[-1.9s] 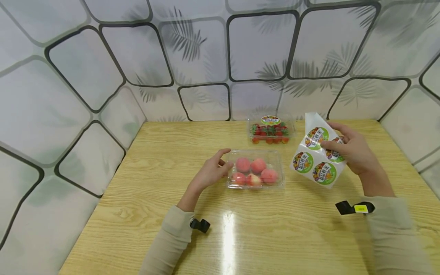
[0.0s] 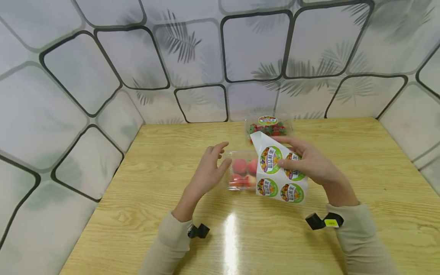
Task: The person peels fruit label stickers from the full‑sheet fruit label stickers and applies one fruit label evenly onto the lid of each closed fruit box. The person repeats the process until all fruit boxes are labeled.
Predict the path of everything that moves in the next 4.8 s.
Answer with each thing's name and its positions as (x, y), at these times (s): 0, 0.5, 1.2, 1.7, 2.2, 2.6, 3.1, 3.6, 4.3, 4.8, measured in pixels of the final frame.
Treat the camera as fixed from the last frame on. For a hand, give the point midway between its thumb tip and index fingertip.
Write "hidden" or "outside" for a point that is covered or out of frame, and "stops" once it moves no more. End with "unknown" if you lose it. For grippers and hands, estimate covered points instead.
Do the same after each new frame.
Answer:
white sheet of fruit label stickers: (280, 170) (271, 175) (265, 177) (257, 165) (260, 170) (258, 172) stops
oval fruit label sticker: (271, 160) (261, 167) (254, 173) (247, 165) (247, 167) (246, 168) (245, 170) stops
left hand: (230, 151) (248, 157) (251, 162) (243, 156) (243, 156) (245, 158) stops
right hand: (273, 151) (264, 158) (257, 162) (263, 150) (260, 160) (256, 162) (254, 165) stops

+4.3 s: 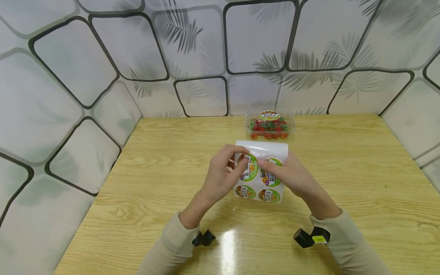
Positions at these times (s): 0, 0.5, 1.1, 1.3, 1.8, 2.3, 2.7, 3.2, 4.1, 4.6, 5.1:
white sheet of fruit label stickers: (260, 171) (260, 170) (260, 171) (260, 171) (263, 165) (266, 161) (270, 161) (278, 154) (300, 148) (332, 145) (347, 164)
oval fruit label sticker: (247, 168) (247, 168) (247, 168) (248, 168) (250, 166) (253, 162) (255, 154) (254, 150) (248, 150) stops
right hand: (257, 159) (256, 160) (256, 162) (256, 160) (257, 155) (261, 150) (267, 145) (276, 141) (302, 136) (336, 131) (359, 150)

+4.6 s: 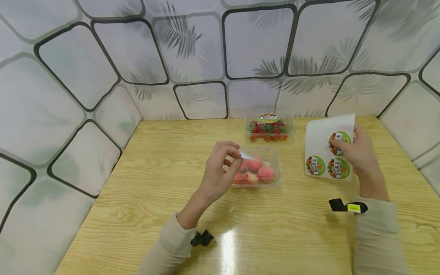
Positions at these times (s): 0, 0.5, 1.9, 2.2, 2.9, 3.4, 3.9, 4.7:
white sheet of fruit label stickers: (329, 148) (345, 167) (342, 168) (343, 165) (344, 159) (346, 164) stops
oval fruit label sticker: (246, 155) (246, 156) (244, 156) (244, 156) (244, 157) (244, 158) (241, 166) (243, 171)
right hand: (334, 134) (357, 153) (343, 161) unknown

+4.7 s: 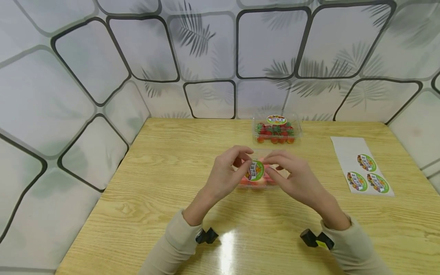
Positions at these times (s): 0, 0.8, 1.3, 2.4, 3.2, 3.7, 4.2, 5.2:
oval fruit label sticker: (254, 170) (255, 175) (256, 174) (259, 156) (260, 160) (261, 160) (260, 161) (258, 163)
right hand: (263, 168) (260, 172) (259, 172) (270, 159) (272, 159) (272, 160) (271, 161) (270, 165)

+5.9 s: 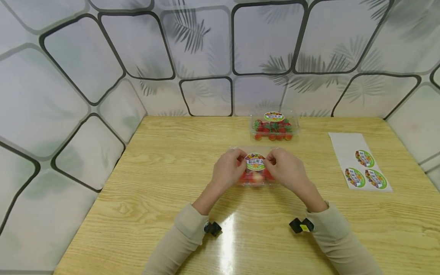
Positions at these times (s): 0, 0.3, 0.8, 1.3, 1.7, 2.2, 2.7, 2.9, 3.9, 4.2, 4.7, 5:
left hand: (245, 159) (245, 160) (246, 161) (246, 161) (246, 161) (247, 161) (246, 159) (246, 159) (249, 163) (248, 163) (249, 163) (253, 167)

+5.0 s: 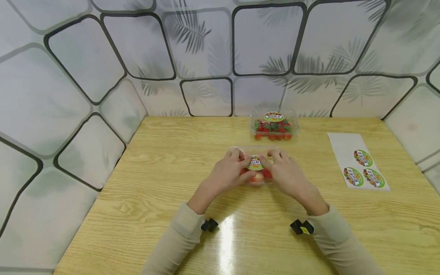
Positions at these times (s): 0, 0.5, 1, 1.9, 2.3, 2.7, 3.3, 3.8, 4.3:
left hand: (253, 166) (253, 170) (252, 174) (252, 176) (251, 176) (249, 172) (246, 162) (242, 159) (239, 158)
right hand: (263, 168) (260, 169) (261, 172) (266, 170) (267, 171) (266, 170) (271, 163) (276, 158) (276, 158)

